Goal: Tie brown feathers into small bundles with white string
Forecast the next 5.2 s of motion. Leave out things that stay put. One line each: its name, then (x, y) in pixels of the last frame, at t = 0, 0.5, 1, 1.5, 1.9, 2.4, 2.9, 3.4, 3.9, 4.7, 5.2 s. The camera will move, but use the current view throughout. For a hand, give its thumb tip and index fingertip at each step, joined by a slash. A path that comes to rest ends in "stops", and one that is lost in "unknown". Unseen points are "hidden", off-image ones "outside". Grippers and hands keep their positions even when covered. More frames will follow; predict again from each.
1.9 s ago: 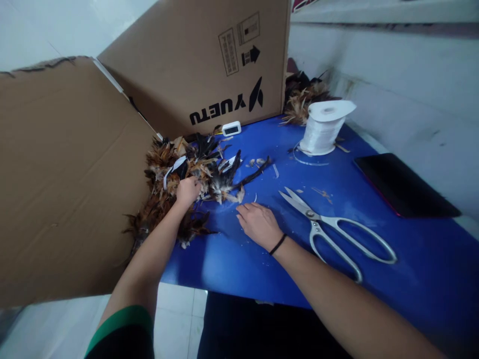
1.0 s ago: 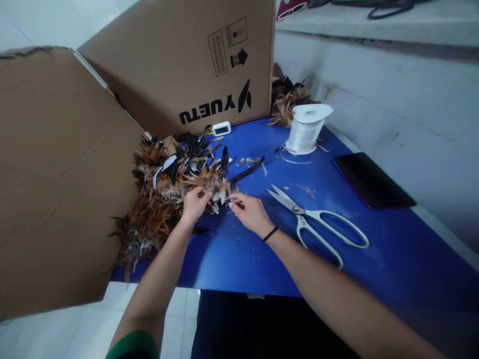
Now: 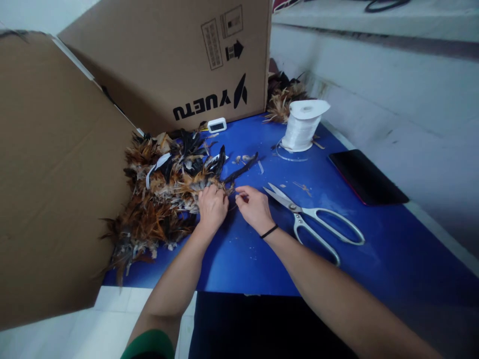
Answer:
small brown feather bundle: (230, 191) (230, 193) (233, 195) (236, 198) (241, 195) (240, 197) (239, 201) (237, 197) (219, 190) (207, 187) (205, 187)
left hand: (226, 197)/(225, 197) (229, 196)/(228, 199) (222, 191)/(225, 195) (221, 194)/(222, 194) (227, 196)/(228, 191) (237, 201)/(234, 202) (241, 205)/(240, 210) (234, 199)/(236, 201) (211, 188)/(211, 189) (186, 181)/(186, 183) (184, 179)/(188, 180)
right hand: (239, 196)/(234, 190) (231, 192)/(232, 195) (239, 185)/(239, 191) (244, 182)/(247, 190) (244, 183)/(245, 188) (244, 182)/(246, 188) (239, 189)/(242, 195) (248, 187)/(250, 188) (249, 203)/(246, 197) (225, 209)/(217, 208) (217, 191)/(215, 191)

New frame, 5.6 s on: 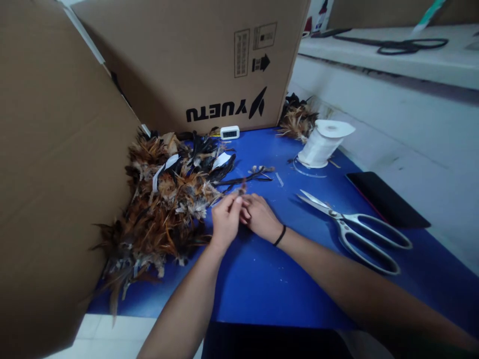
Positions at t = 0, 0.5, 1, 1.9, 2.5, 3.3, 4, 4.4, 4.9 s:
small brown feather bundle: (242, 190) (256, 227) (257, 218) (259, 201) (261, 204) (263, 205) (267, 202) (261, 201) (258, 198)
left hand: (241, 199)/(246, 202) (257, 213)/(260, 220) (254, 216)/(261, 219) (260, 208)/(254, 210) (258, 210)/(256, 213) (263, 215)/(261, 216) (266, 217)/(259, 216) (264, 213)/(255, 214) (259, 210)/(255, 212)
right hand: (241, 211)/(239, 214) (229, 190)/(223, 190) (186, 170)/(189, 174) (270, 206)/(273, 196) (266, 208)/(267, 202) (268, 205)/(269, 201) (283, 191)/(284, 187) (291, 185)/(286, 185) (255, 191)/(253, 190)

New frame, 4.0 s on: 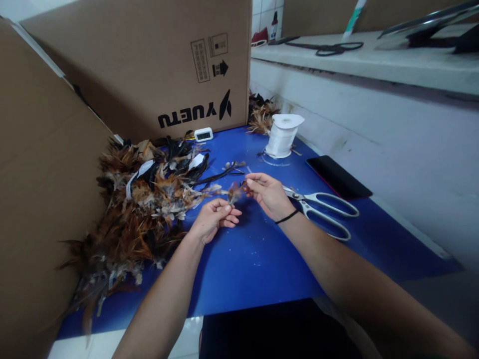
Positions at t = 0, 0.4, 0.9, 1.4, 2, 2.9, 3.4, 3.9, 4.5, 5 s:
small brown feather bundle: (234, 193) (229, 193) (225, 191) (221, 188) (222, 190) (248, 212) (246, 213) (246, 213) hidden hidden
left hand: (234, 207)/(230, 207) (231, 204)/(226, 206) (226, 201)/(225, 204) (222, 198)/(222, 202) (222, 196)/(221, 199) (242, 216)/(243, 220) (242, 217)/(245, 220) (242, 216)/(245, 218) (240, 219)/(245, 215) unknown
right hand: (246, 181)/(249, 178) (252, 174)/(251, 175) (222, 185)/(222, 184) (221, 195)/(222, 191) (236, 174)/(232, 179) (188, 156)/(190, 154) (160, 186)/(157, 186) (179, 187)/(176, 189) (160, 192)/(161, 194) (156, 195)/(158, 193)

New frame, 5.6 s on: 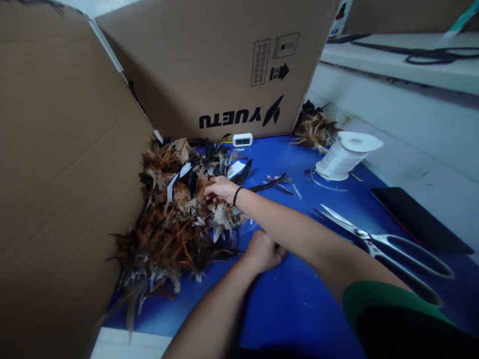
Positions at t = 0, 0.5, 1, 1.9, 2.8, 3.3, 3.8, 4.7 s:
right hand: (204, 194)/(205, 189) (209, 186)/(200, 182) (209, 208)/(202, 202) (206, 198)/(205, 202) (208, 200)/(210, 203) (230, 223)/(227, 220) (234, 213)/(226, 216) (217, 184)/(217, 187)

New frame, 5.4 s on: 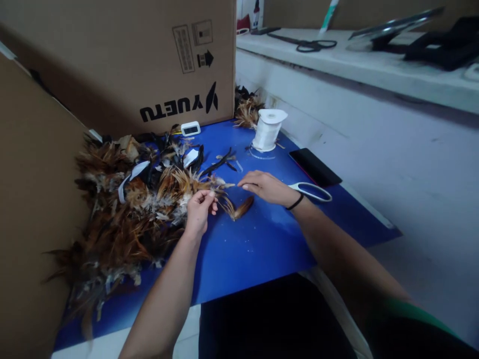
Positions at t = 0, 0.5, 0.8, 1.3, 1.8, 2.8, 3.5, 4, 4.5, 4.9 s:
small brown feather bundle: (214, 189) (210, 188) (211, 188) (237, 197) (230, 193) stops
left hand: (215, 192)/(213, 196) (209, 189)/(207, 193) (211, 190)/(208, 194) (240, 204)/(236, 208) (232, 200)/(229, 202) (231, 200)/(226, 202) (232, 199)/(227, 202) (235, 201)/(231, 201) (234, 200)/(233, 205) (229, 197)/(225, 201)
right hand: (244, 186)/(237, 188) (247, 201)/(244, 205) (246, 192)/(241, 197) (245, 190)/(238, 190) (235, 197)/(234, 195) (238, 196)/(239, 189) (239, 196)/(240, 183) stops

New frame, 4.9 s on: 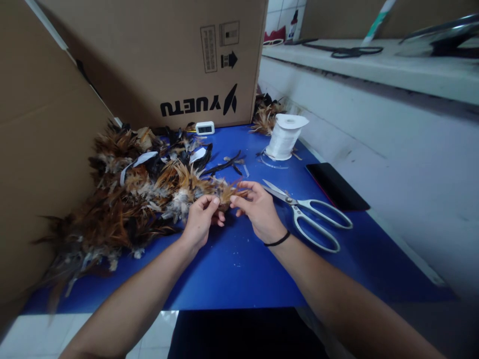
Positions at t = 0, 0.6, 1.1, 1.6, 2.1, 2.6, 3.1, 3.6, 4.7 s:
left hand: (222, 198)/(219, 202) (223, 198)/(221, 203) (225, 200)/(225, 204) (226, 200)/(229, 208) (228, 203)/(227, 205) (228, 203)/(229, 213) (224, 203)/(225, 217) (229, 203)/(230, 213) (223, 198)/(227, 209)
right hand: (231, 197)/(239, 186) (226, 199)/(231, 199) (229, 196)/(234, 200) (230, 195)/(234, 199) (228, 197)/(233, 202) (228, 197)/(234, 203) (227, 203)/(227, 201) (233, 196)/(234, 198) (235, 196)/(234, 198)

